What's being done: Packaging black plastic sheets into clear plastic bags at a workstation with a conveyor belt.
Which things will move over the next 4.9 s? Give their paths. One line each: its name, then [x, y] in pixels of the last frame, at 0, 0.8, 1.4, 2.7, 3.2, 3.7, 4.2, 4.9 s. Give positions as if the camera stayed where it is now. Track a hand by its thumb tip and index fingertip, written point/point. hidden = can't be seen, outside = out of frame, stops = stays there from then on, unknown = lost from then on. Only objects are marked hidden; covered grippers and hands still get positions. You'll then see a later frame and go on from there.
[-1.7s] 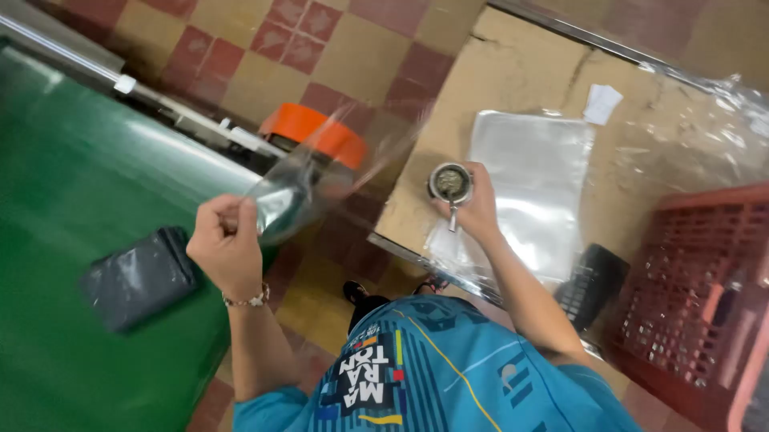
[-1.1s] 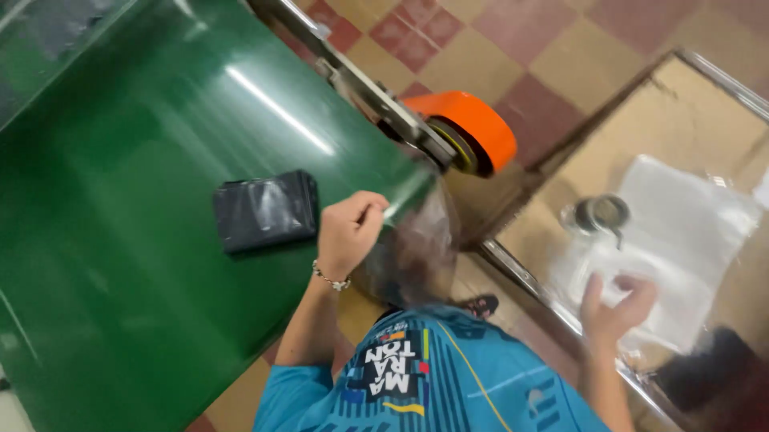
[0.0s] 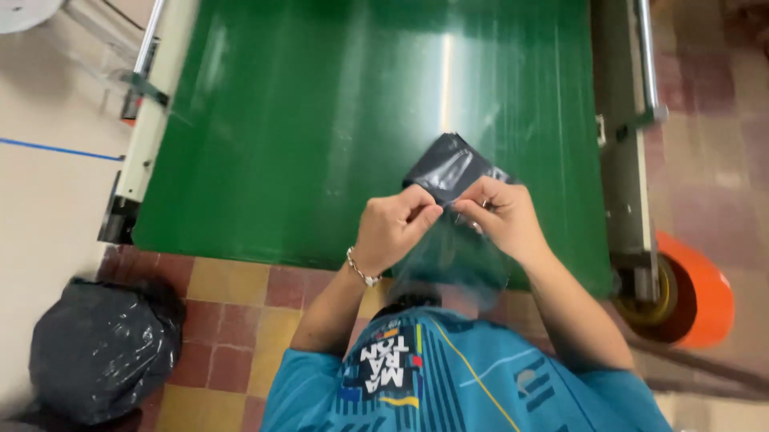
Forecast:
clear plastic bag: [452, 258] [359, 221] [280, 177] [332, 145] [340, 157] [343, 152] [341, 153] [360, 152]
stack of folded black plastic sheets: [457, 172] [457, 172] [457, 172] [457, 172] [457, 172] [457, 172] [457, 172] [472, 190]
left hand: [436, 206]/[433, 211] [354, 181]/[357, 181] [296, 161]/[305, 165] [351, 229]/[346, 219] [365, 222]/[364, 224] [364, 224]/[362, 224] [355, 211]/[352, 207] [389, 201]/[386, 202]
right hand: [455, 204]/[459, 207] [376, 182]/[371, 185] [320, 163]/[336, 169] [360, 209]/[369, 211] [375, 221]/[380, 218] [367, 214]/[370, 218] [369, 222]/[370, 224] [473, 192]/[503, 190]

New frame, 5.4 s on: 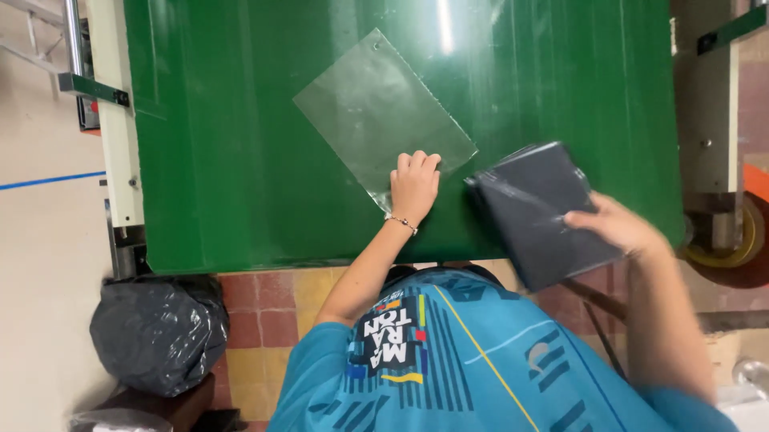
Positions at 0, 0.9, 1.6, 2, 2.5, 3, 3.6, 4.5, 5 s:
clear plastic bag: [384, 116] [382, 121] [387, 112] [380, 115] [386, 122] [390, 115] [402, 107] [388, 126] [400, 153]
stack of folded black plastic sheets: [547, 216] [468, 224] [433, 235] [428, 233] [430, 211] [438, 202] [431, 199] [420, 204] [421, 206]
left hand: [436, 175]/[436, 163] [420, 167]/[425, 168] [448, 150]/[445, 153] [451, 149]/[451, 146] [374, 177]/[371, 184] [144, 115]/[97, 111] [135, 94]/[127, 106] [383, 188]/[382, 192] [374, 210]/[370, 215]
right hand: [564, 222]/[559, 202] [481, 235]/[486, 220] [439, 234]/[450, 216] [437, 228]/[444, 212] [444, 194]/[464, 165] [471, 165]/[468, 165] [457, 174]/[467, 171] [461, 174]/[460, 181] [457, 177]/[460, 181]

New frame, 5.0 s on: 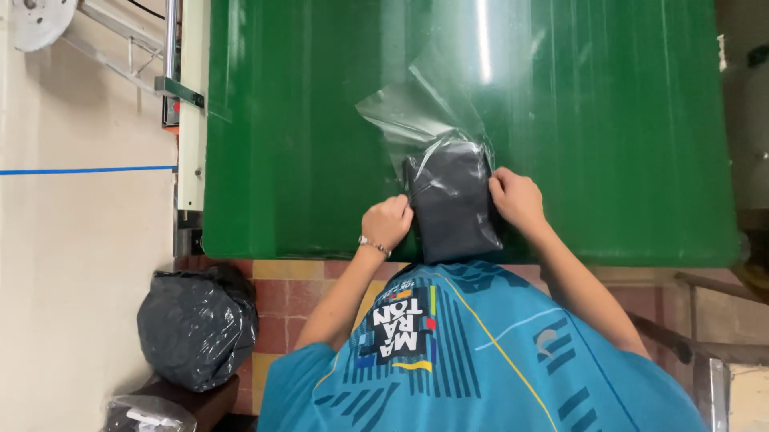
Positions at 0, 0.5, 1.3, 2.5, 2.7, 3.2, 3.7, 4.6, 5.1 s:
clear plastic bag: [435, 146] [469, 179] [501, 162] [500, 150] stops
stack of folded black plastic sheets: [452, 200] [474, 210] [490, 142] stops
small white paper label: hidden hidden hidden outside outside outside outside [593, 330] [542, 255]
left hand: [406, 207]/[402, 211] [412, 211]/[407, 224] [474, 242]/[464, 245] [630, 353]/[620, 352] [648, 357]/[638, 358] [663, 365]/[650, 368] [669, 366]/[658, 367] [593, 331]/[580, 329] [534, 265]/[538, 252]
right hand: [490, 179]/[492, 185] [538, 194]/[533, 205] [583, 206]/[574, 213] outside outside outside outside [608, 329]/[607, 328] [541, 262]/[542, 262]

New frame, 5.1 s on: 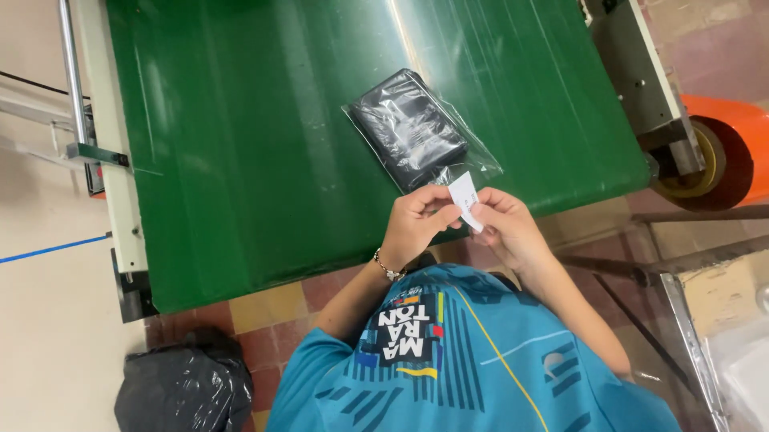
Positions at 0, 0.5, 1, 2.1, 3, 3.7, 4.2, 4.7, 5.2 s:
clear plastic bag: [418, 136] [418, 136] [418, 136] [418, 136] [416, 134] [408, 123] stops
small white paper label: [466, 200] [473, 184] [488, 183] [479, 188] [495, 201] [436, 167] [437, 189] [415, 162] [404, 153]
left hand: [459, 210]/[461, 198] [466, 188]/[464, 190] [483, 192]/[482, 184] [473, 197]/[470, 192] [460, 202]/[450, 174] [435, 166]/[429, 169] [454, 194]/[429, 184] [430, 183]/[418, 169] [418, 185]/[419, 188]
right hand: [469, 209]/[471, 209] [462, 196]/[476, 173] [486, 195]/[488, 163] [475, 197]/[481, 172] [497, 192]/[501, 200] [438, 154]/[439, 149] [437, 183]/[439, 179] [440, 163]/[436, 168] [420, 187]/[411, 176]

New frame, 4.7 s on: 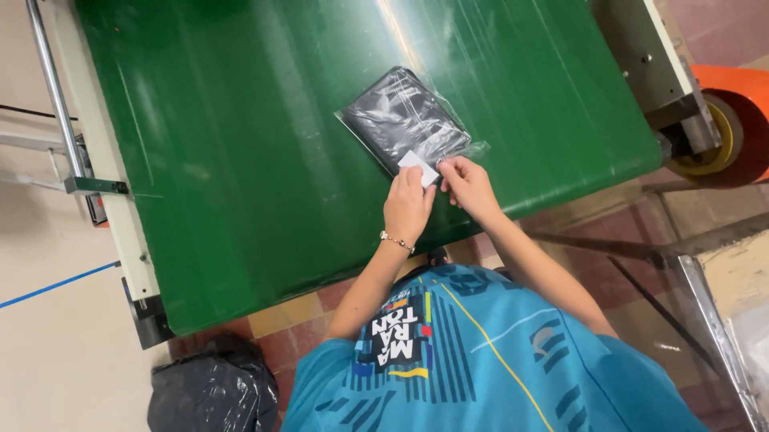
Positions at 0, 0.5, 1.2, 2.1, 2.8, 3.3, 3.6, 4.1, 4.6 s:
clear plastic bag: [408, 128] [409, 130] [410, 134] [415, 141] outside outside outside outside outside
stack of folded black plastic sheets: [405, 122] [405, 122] [403, 128] [403, 127] outside outside outside outside outside
small white paper label: [417, 168] [405, 161] [399, 112] [400, 116] [621, 373] outside outside outside outside
left hand: [434, 187]/[421, 175] [422, 193]/[423, 197] [428, 210]/[430, 207] [409, 192]/[400, 182] [665, 383]/[681, 389] outside outside outside outside
right hand: [442, 165]/[438, 170] [424, 195]/[414, 184] [417, 177]/[418, 145] [473, 136]/[479, 137] outside outside outside outside outside

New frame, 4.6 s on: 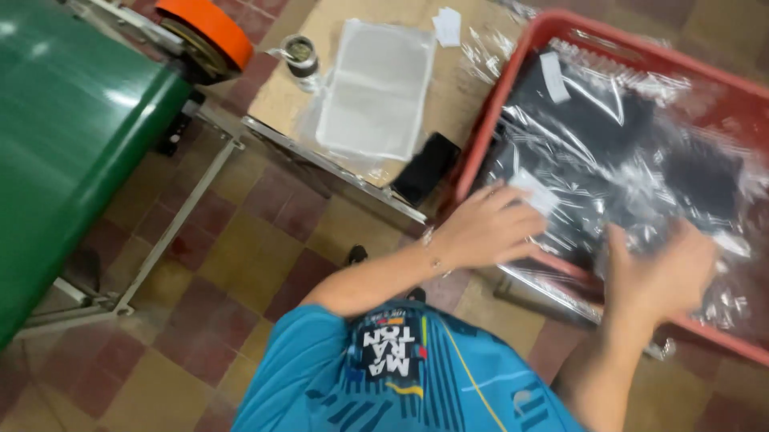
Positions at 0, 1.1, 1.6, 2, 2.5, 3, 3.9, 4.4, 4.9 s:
clear plastic bag: [571, 210] [527, 199] [527, 199] [527, 199] [527, 199] [527, 199] hidden hidden hidden
stack of folded black plastic sheets: [555, 206] [524, 198] [524, 198] [524, 198] [524, 198] [524, 198] hidden hidden hidden
clear plastic bag: [376, 90] [373, 84] [356, 71] [355, 26] [283, 63] [134, 184] outside outside outside
left hand: [542, 245]/[543, 230] [363, 133]/[364, 117] [369, 82]/[365, 84] outside outside/[269, 5] [114, 150]/[115, 155] outside outside outside
right hand: [614, 228]/[677, 226] [388, 125]/[392, 127] [372, 84]/[372, 82] outside [304, 23]/[307, 23] [107, 141]/[157, 158] outside outside outside

